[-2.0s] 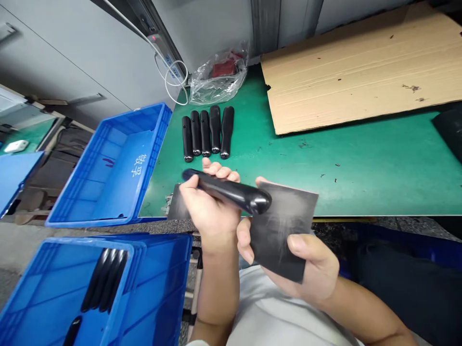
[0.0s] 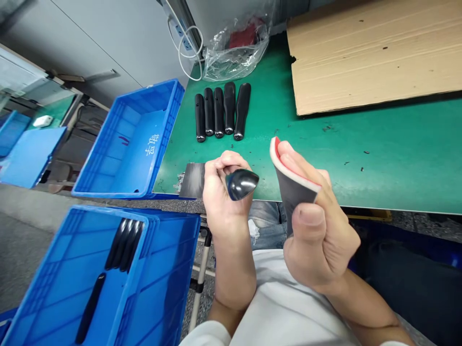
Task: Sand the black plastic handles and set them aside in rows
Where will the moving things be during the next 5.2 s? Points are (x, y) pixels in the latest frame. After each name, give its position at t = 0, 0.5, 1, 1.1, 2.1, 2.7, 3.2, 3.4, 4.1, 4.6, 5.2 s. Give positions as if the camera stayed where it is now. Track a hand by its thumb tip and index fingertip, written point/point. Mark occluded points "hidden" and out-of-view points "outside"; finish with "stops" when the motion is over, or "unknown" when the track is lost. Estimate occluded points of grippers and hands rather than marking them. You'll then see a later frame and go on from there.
red and gray sanding pad: (291, 185) (283, 158) (279, 191) (271, 199) (367, 146) outside (447, 219) (349, 197) (276, 162) (333, 149) (394, 138)
black plastic handle: (237, 183) (227, 187) (231, 180) (232, 180) hidden (192, 114) stops
black plastic handle: hidden hidden hidden hidden outside outside (361, 170) (271, 183) (250, 195) (282, 207) (259, 190)
left hand: (226, 157)/(214, 160) (189, 134)/(200, 115) (212, 133)/(230, 120) (212, 132)/(229, 121) unknown
right hand: (299, 204)/(275, 148) (289, 172)/(273, 140) (305, 223)/(270, 183) (298, 231)/(261, 191) (366, 168)/(372, 136) outside (453, 221)/(419, 171) (352, 243)/(357, 186) (276, 176)/(263, 154) (344, 185)/(325, 128) (429, 138)/(377, 102)

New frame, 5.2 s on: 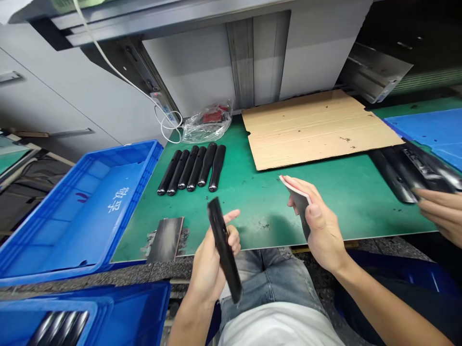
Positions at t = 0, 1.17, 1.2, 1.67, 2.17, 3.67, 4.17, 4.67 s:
red and gray sanding pad: (298, 205) (263, 257) (265, 259) (282, 251) (294, 245) (250, 228) (279, 259) outside
black plastic handle: (224, 250) (198, 226) (203, 225) (213, 232) (224, 241) (214, 244) (219, 226) (217, 226)
left hand: (221, 218)/(238, 216) (184, 205)/(197, 207) (192, 205)/(199, 209) unknown
right hand: (310, 206)/(287, 182) (270, 260)/(252, 219) (265, 263)/(251, 217) (269, 261)/(249, 207) (341, 225)/(262, 202) (247, 215)/(246, 214) (273, 225)/(264, 214) outside

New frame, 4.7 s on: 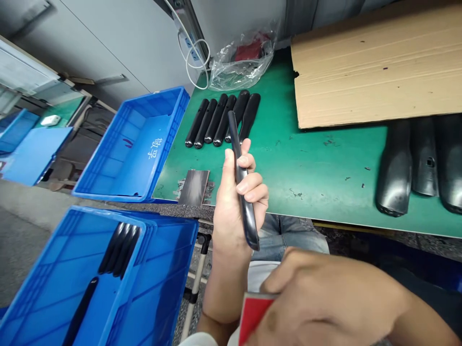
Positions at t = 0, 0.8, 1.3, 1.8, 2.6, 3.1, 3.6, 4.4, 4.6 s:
red and gray sanding pad: (256, 319) (334, 303) (350, 288) (425, 232) outside (453, 195) (342, 146) (264, 209) (266, 198)
black plastic handle: (243, 183) (245, 179) (219, 145) (197, 115) (193, 124) stops
black plastic handle: (395, 168) (395, 168) (395, 168) (395, 168) (365, 186) (289, 193) (250, 220) (253, 210) (255, 216)
left hand: (228, 153)/(246, 137) (237, 147)/(260, 129) unknown
right hand: (274, 328)/(239, 331) outside (355, 314)/(315, 260) outside/(376, 180) outside unknown

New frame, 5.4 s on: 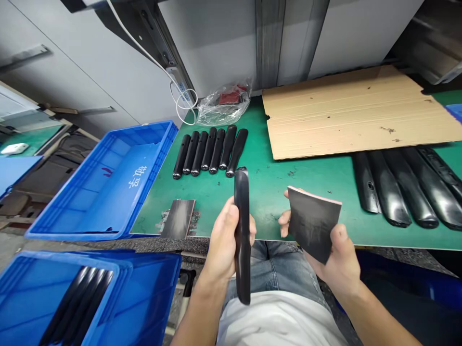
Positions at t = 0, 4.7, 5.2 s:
red and gray sanding pad: (313, 223) (225, 322) (317, 201)
black plastic handle: (243, 235) (216, 203) (202, 171)
left hand: (236, 202)/(246, 193) (208, 179)/(209, 164) unknown
right hand: (337, 227)/(296, 197) (238, 333)/(214, 326) (314, 218)/(316, 195)

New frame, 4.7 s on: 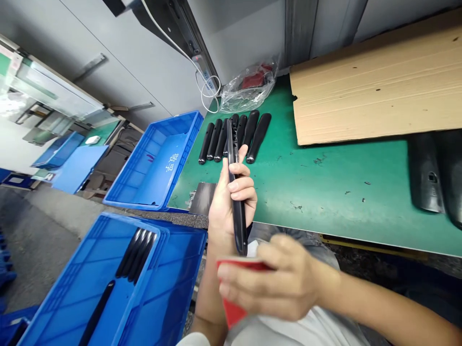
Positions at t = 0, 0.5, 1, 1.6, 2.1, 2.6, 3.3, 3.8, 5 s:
red and gray sanding pad: (238, 286) (346, 189) (384, 195) outside (430, 256) (263, 253) (307, 251) hidden (337, 219)
black plastic handle: (236, 187) (224, 159) (213, 136) (205, 145) stops
black plastic handle: (424, 173) (424, 173) (424, 173) (380, 178) (293, 221) (261, 226) (258, 186) (268, 210) (258, 193)
right hand: (249, 298)/(228, 287) (342, 208)/(345, 182) (380, 217)/(381, 183) outside outside/(412, 223) (287, 246)/(263, 231) (274, 248)/(284, 215) unknown

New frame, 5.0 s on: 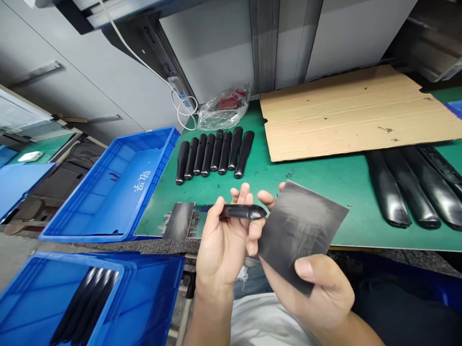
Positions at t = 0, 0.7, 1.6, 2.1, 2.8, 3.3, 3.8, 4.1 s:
red and gray sanding pad: (301, 235) (281, 233) (238, 271) (273, 234) (274, 265) (272, 266) (240, 290) (283, 260)
black plastic handle: (237, 211) (201, 224) (203, 230) (211, 235) (216, 230) (214, 223) (214, 213) (209, 212)
left hand: (223, 199)/(233, 191) (196, 204)/(193, 216) (207, 209)/(197, 225) (218, 200)/(205, 209) (221, 194)/(219, 188) (214, 188)/(229, 185) (215, 187)/(232, 179) (208, 196)/(221, 184)
right hand: (296, 259)/(271, 191) (304, 213)/(269, 201) (251, 237)/(247, 233) (266, 219)/(267, 210) (276, 247)/(277, 234) (280, 243)/(274, 238) (238, 318)/(208, 338) (279, 252)/(270, 238)

